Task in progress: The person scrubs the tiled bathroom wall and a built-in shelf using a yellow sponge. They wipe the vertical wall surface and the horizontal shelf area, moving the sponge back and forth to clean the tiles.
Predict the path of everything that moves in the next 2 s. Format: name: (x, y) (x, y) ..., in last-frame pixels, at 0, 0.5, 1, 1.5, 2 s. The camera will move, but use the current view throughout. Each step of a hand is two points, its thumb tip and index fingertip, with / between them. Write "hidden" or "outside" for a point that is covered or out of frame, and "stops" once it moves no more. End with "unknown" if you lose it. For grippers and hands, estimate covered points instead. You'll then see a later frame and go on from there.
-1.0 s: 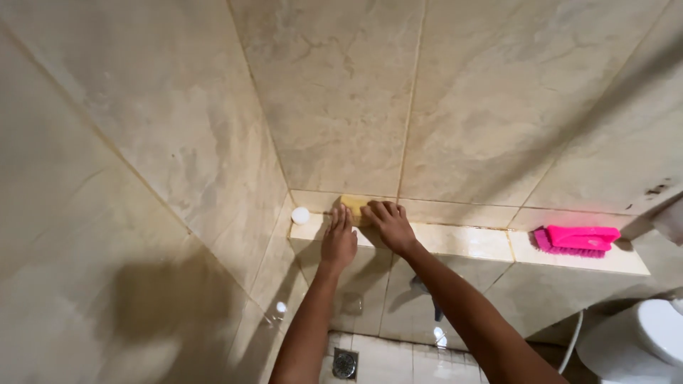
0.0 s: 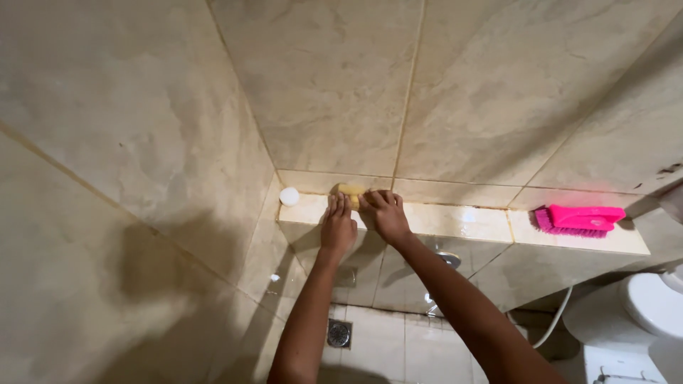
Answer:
yellow sponge: (352, 195) (359, 194) (356, 181) (293, 193) (146, 210)
left hand: (353, 220)/(346, 195) (359, 218)/(351, 194) (360, 206)/(345, 180) (307, 217)/(269, 188) (145, 262)/(80, 217)
right hand: (370, 214)/(359, 196) (375, 216)/(368, 198) (380, 198)/(370, 177) (318, 184)/(297, 171) (196, 222)/(129, 193)

